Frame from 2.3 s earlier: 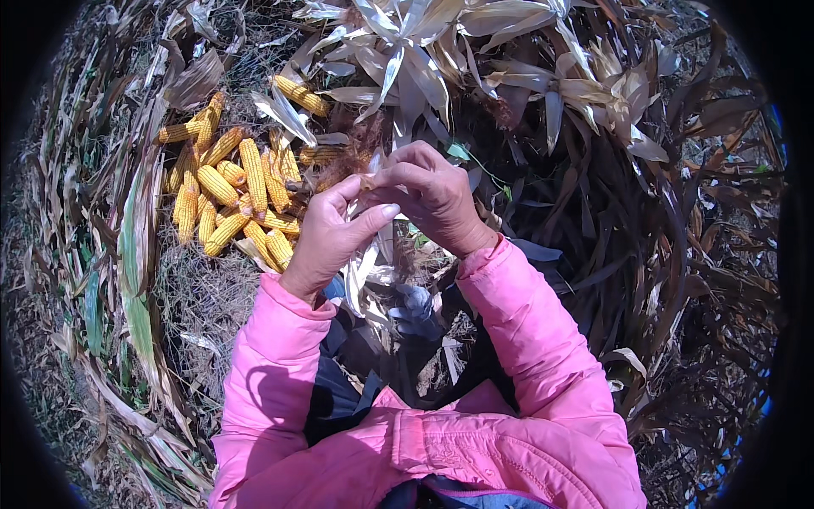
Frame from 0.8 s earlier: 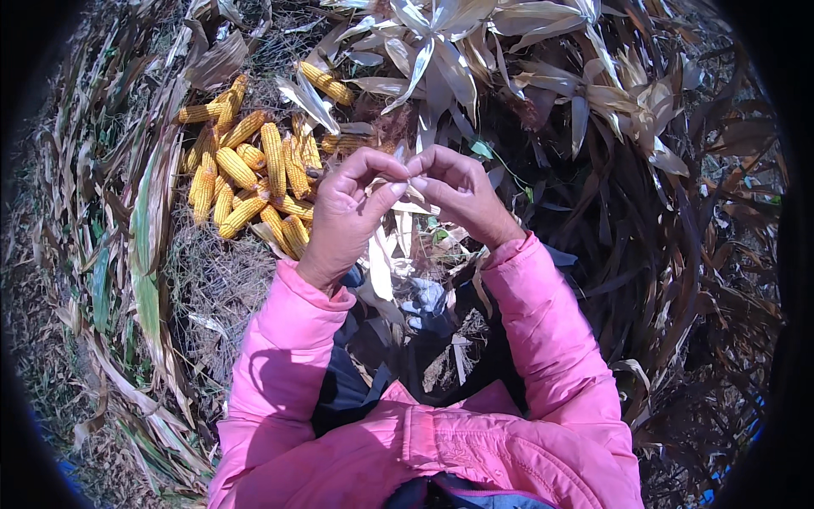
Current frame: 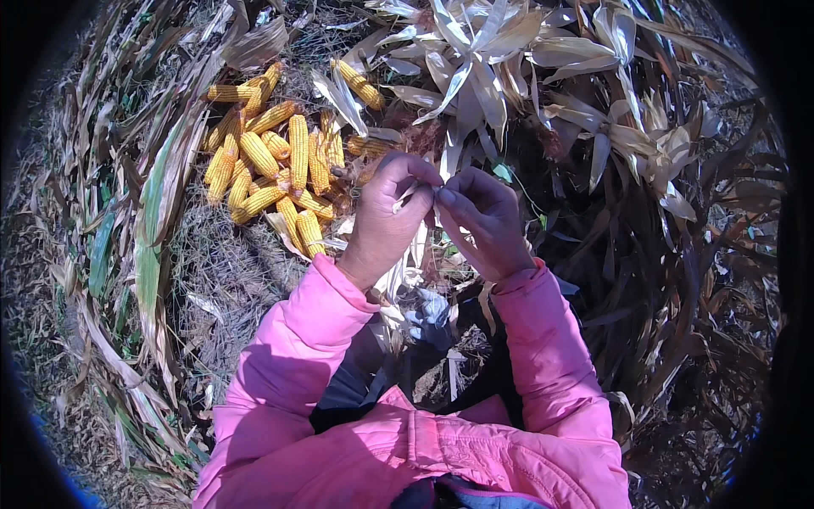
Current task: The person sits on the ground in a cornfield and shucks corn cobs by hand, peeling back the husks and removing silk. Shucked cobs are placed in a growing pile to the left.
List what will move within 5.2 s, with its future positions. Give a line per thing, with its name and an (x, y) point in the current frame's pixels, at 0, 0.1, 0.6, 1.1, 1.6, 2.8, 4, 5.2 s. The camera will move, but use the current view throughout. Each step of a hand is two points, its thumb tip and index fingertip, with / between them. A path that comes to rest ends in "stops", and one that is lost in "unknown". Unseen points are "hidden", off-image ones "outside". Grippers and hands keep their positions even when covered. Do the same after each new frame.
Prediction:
knotted corn husk strip: (430, 204) (443, 208) (442, 218) (442, 218) (443, 204) (462, 185) (435, 181) (449, 199)
left hand: (432, 187)/(438, 178) (432, 190)/(437, 181) (437, 204)/(441, 195) (434, 206)/(442, 198) (436, 189)/(437, 180) (451, 189)/(444, 204) (437, 187)/(441, 176) (447, 198)/(457, 195)
right hand: (448, 193)/(446, 195) (457, 180)/(447, 185) (447, 203)/(444, 203) (443, 203)/(454, 188) (478, 175)/(480, 155) (468, 175)/(458, 170) (462, 168)/(460, 156) (475, 158)/(471, 155)

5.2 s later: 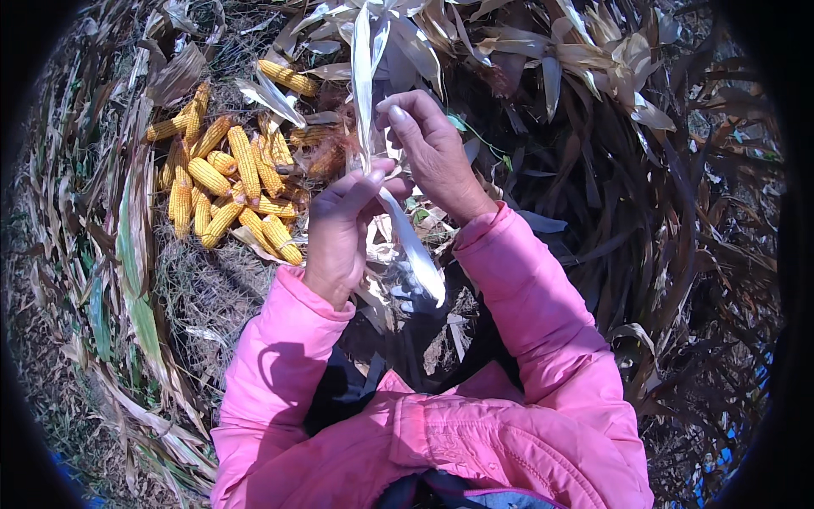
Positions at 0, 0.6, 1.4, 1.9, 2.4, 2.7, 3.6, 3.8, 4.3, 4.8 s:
knotted corn husk strip: (373, 172) (384, 143) (400, 167) (408, 176) (377, 158) (345, 146) (351, 149) (357, 146) (383, 156) (386, 173)
left hand: (366, 172)/(381, 165) (316, 153)/(303, 126) (395, 183)/(407, 190) (401, 187)/(414, 189) (366, 170)/(375, 167) (340, 157)/(350, 144) (354, 164)/(343, 143) (365, 167)/(355, 146) (365, 171)/(381, 162) (379, 172)/(393, 181)
right hand: (390, 120)/(387, 118) (397, 103)/(382, 126) (411, 101)/(391, 149) (422, 89)/(401, 134) (425, 87)/(390, 108) (367, 148)/(354, 152) (364, 150)/(350, 154) (370, 141)/(356, 147) (393, 111)/(373, 121) (386, 119)/(369, 150)

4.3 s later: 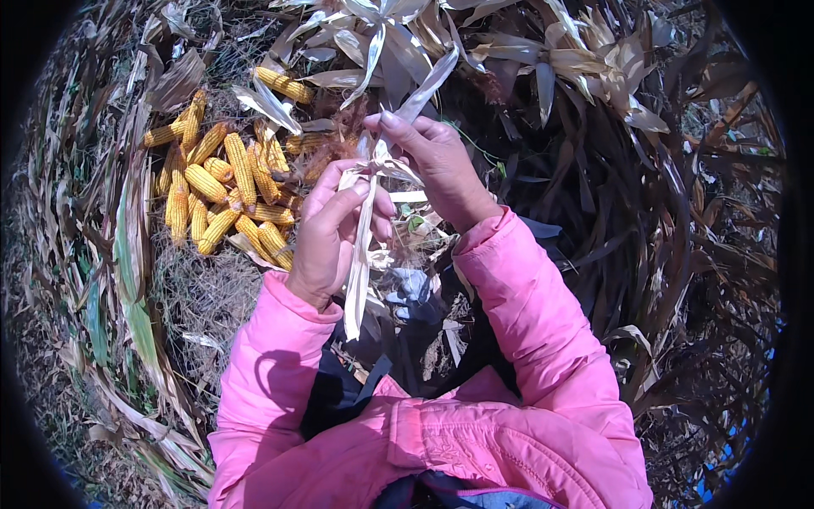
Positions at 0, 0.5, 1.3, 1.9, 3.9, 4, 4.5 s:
knotted corn husk strip: (376, 163) (380, 180) (387, 181) (389, 179) hidden hidden hidden
left hand: (359, 178)/(375, 169) (373, 179)/(386, 188) (385, 192)/(384, 187) (384, 196)/(392, 187) (250, 304)/(248, 298) (250, 303)/(248, 297) (244, 304)/(242, 297)
right hand: (387, 119)/(367, 128) (380, 127)/(364, 157) (395, 113)/(376, 140) (390, 118)/(376, 141) (540, 361)/(541, 347) (541, 365)/(543, 352) (526, 345)/(525, 335)

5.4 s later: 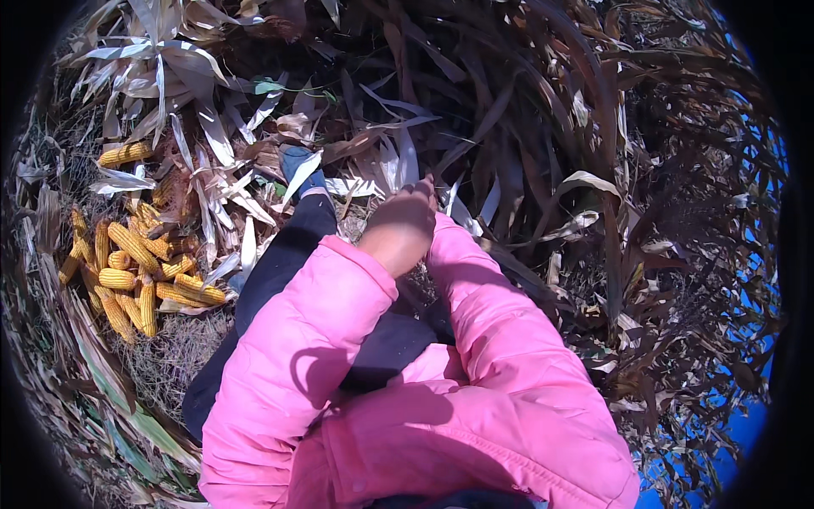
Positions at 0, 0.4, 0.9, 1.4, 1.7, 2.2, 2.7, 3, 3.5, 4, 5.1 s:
bunch of pale corn husks: (399, 163) (403, 183) (391, 142) (316, 138) (238, 185) (195, 195) (191, 192) (199, 190) (216, 244) (226, 297) (179, 183)
wide cream corn husk: hidden hidden hidden hidden hidden hidden hidden hidden hidden (402, 179) (382, 202)
left hand: (428, 211)/(429, 194) (396, 138)/(392, 129) (408, 170)/(392, 143) (290, 212)/(322, 177) (231, 392)/(210, 339) (212, 491)/(194, 460) (168, 398)/(171, 362) (161, 364)/(163, 296) (180, 232)/(187, 220) (198, 246)/(206, 240) (102, 213)/(108, 198)
right hand: (394, 191)/(428, 173) (397, 197)/(406, 189) (405, 182)/(396, 160) (383, 254)/(362, 201) (366, 371)/(342, 329) (270, 499)/(231, 460) (226, 406)/(203, 353) (225, 371)/(197, 303) (282, 257)/(277, 245) (380, 206)/(405, 188) (386, 230)/(388, 209)

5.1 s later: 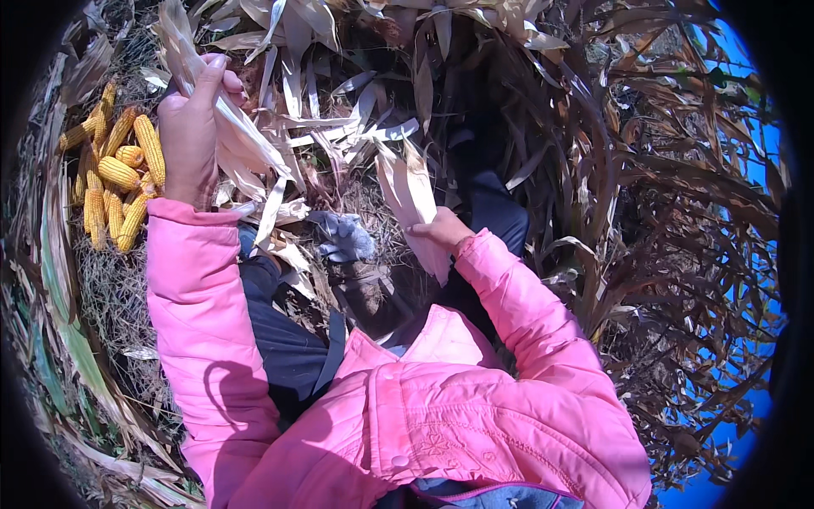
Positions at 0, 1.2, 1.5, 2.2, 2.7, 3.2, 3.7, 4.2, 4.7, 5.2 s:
bunch of pale corn husks: (229, 115) (207, 141) (223, 143) (284, 163) (270, 150) (262, 137) (204, 139) (219, 150) (221, 161) (190, 161)
narrow pale corn husk: hidden (307, 165) (366, 168) hidden hidden hidden hidden hidden hidden hidden
pointed white corn husk: (424, 92) (424, 92) (424, 92) (424, 92) (363, 106) (314, 102) hidden hidden hidden hidden
pale corn husk leaf: hidden hidden (302, 155) (302, 155) (302, 155) (300, 157) (297, 159) (298, 122) hidden hidden
pale corn husk leaf: hidden hidden hidden hidden (304, 181) (304, 181) (304, 181) (304, 181) (295, 178) (287, 176)
left hand: (210, 66)/(217, 61) (208, 90)/(213, 89) (227, 91)/(233, 92) (303, 132)/(301, 128) (285, 127)/(283, 119) (283, 125)/(276, 104) (208, 111)/(192, 105) (225, 131)/(231, 117) (216, 112)/(213, 113) (187, 117)/(188, 115)
right hand: (409, 228)/(411, 213) (343, 188)/(352, 171) (364, 170)/(361, 172) (308, 152)/(302, 148) (367, 135)/(367, 133) (342, 175)/(336, 137) (330, 158)/(324, 153) (315, 164)/(320, 136) (290, 160)/(274, 138) (315, 192)/(307, 179)

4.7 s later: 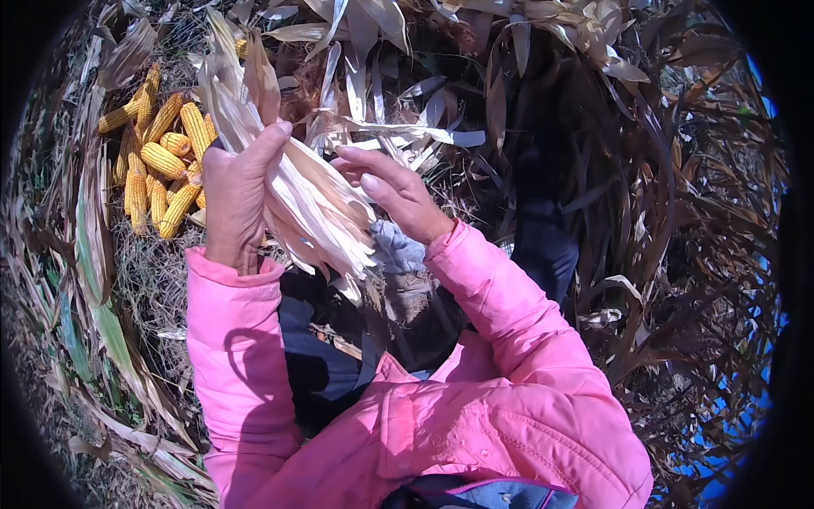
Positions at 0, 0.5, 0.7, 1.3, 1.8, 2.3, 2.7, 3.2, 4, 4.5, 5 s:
bunch of pale corn husks: (286, 178) (250, 173) (259, 168) (267, 173) (179, 169) (170, 185) (179, 190) (283, 232) (259, 369) (260, 389) (292, 434)
pale corn husk leaf: (363, 188) (354, 182) (363, 181) (369, 152) hidden hidden hidden hidden hidden hidden hidden
slender cream corn husk: hidden hidden hidden hidden (297, 209) (310, 168) (296, 161) hidden hidden hidden hidden
left hand: (283, 124)/(279, 121) (247, 124)/(249, 119) (255, 117)/(256, 121) (290, 128)/(282, 115) (169, 125)/(173, 116) (153, 159)/(153, 152) (172, 158)/(168, 146) (282, 216)/(275, 187) (273, 376)/(283, 367) (247, 395)/(252, 380) (227, 428)/(233, 411)
right hand: (364, 179)/(347, 151) (381, 200)/(375, 185) (393, 199)/(385, 191) (386, 183)/(389, 159) (323, 171)/(309, 152) (323, 189)/(319, 183) (328, 181)/(324, 162) (359, 238)/(352, 198) (310, 380)/(302, 345) (309, 396)/(304, 372) (378, 348)/(371, 329)

